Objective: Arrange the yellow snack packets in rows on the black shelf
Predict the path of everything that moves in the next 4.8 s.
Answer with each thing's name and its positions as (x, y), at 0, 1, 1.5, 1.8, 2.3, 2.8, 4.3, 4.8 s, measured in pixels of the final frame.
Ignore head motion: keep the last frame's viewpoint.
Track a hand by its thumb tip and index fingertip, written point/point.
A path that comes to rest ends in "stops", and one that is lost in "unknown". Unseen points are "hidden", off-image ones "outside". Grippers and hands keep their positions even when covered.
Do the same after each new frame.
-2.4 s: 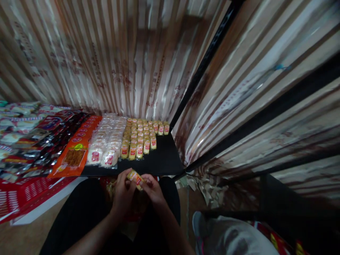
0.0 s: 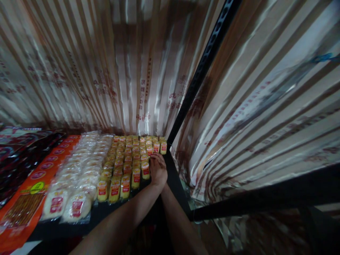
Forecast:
yellow snack packet with red label: hidden hidden hidden hidden hidden (90, 251) (155, 159) (151, 155)
right hand: (154, 164)/(150, 160) (122, 239)/(121, 230) outside unknown

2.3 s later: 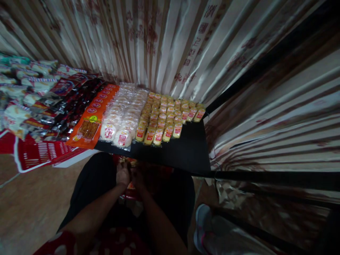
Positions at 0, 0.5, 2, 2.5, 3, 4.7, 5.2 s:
yellow snack packet with red label: hidden (129, 168) (192, 123) (187, 118) stops
left hand: (129, 172)/(127, 164) (128, 173)/(130, 163) (197, 139)/(195, 131) (196, 133)/(198, 128) (187, 157)/(193, 148) unknown

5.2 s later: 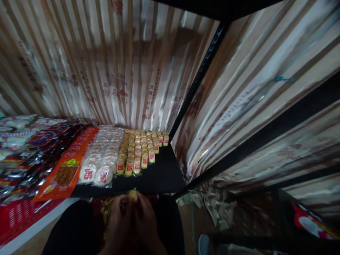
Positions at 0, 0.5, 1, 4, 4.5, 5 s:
yellow snack packet with red label: (132, 196) (163, 166) (159, 148) (158, 152) stops
left hand: (132, 200)/(129, 199) (159, 170)/(162, 164) (159, 161)/(162, 153) unknown
right hand: (136, 206)/(136, 193) (162, 171)/(166, 161) (163, 155)/(162, 147) unknown

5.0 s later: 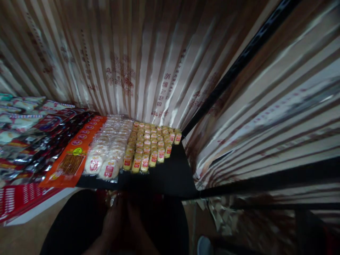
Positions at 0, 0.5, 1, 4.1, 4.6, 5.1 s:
yellow snack packet with red label: (113, 200) (129, 207) (156, 191) (174, 142) stops
left hand: (119, 208)/(125, 200) (123, 223)/(123, 212) (152, 203)/(151, 196) unknown
right hand: (125, 197)/(123, 195) (126, 216)/(126, 208) (156, 199)/(157, 189) (170, 153)/(166, 144) (172, 152)/(170, 144) (186, 158)/(185, 154)

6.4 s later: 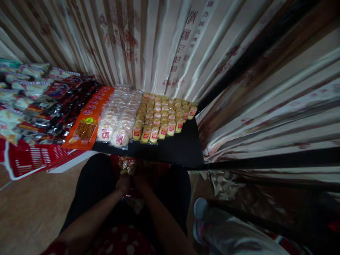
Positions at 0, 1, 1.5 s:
yellow snack packet with red label: hidden (161, 165) (186, 145)
left hand: (126, 183)/(130, 181) (162, 169)/(159, 161) (184, 147)/(184, 142)
right hand: (133, 178)/(130, 176) (166, 166)/(165, 165) (184, 155)/(190, 146)

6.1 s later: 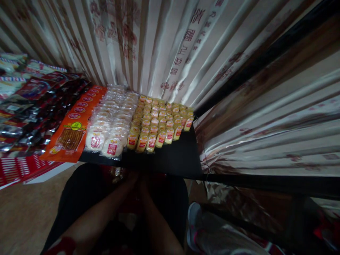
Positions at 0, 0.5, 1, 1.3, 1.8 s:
yellow snack packet with red label: hidden hidden (143, 192) (153, 192) (168, 175)

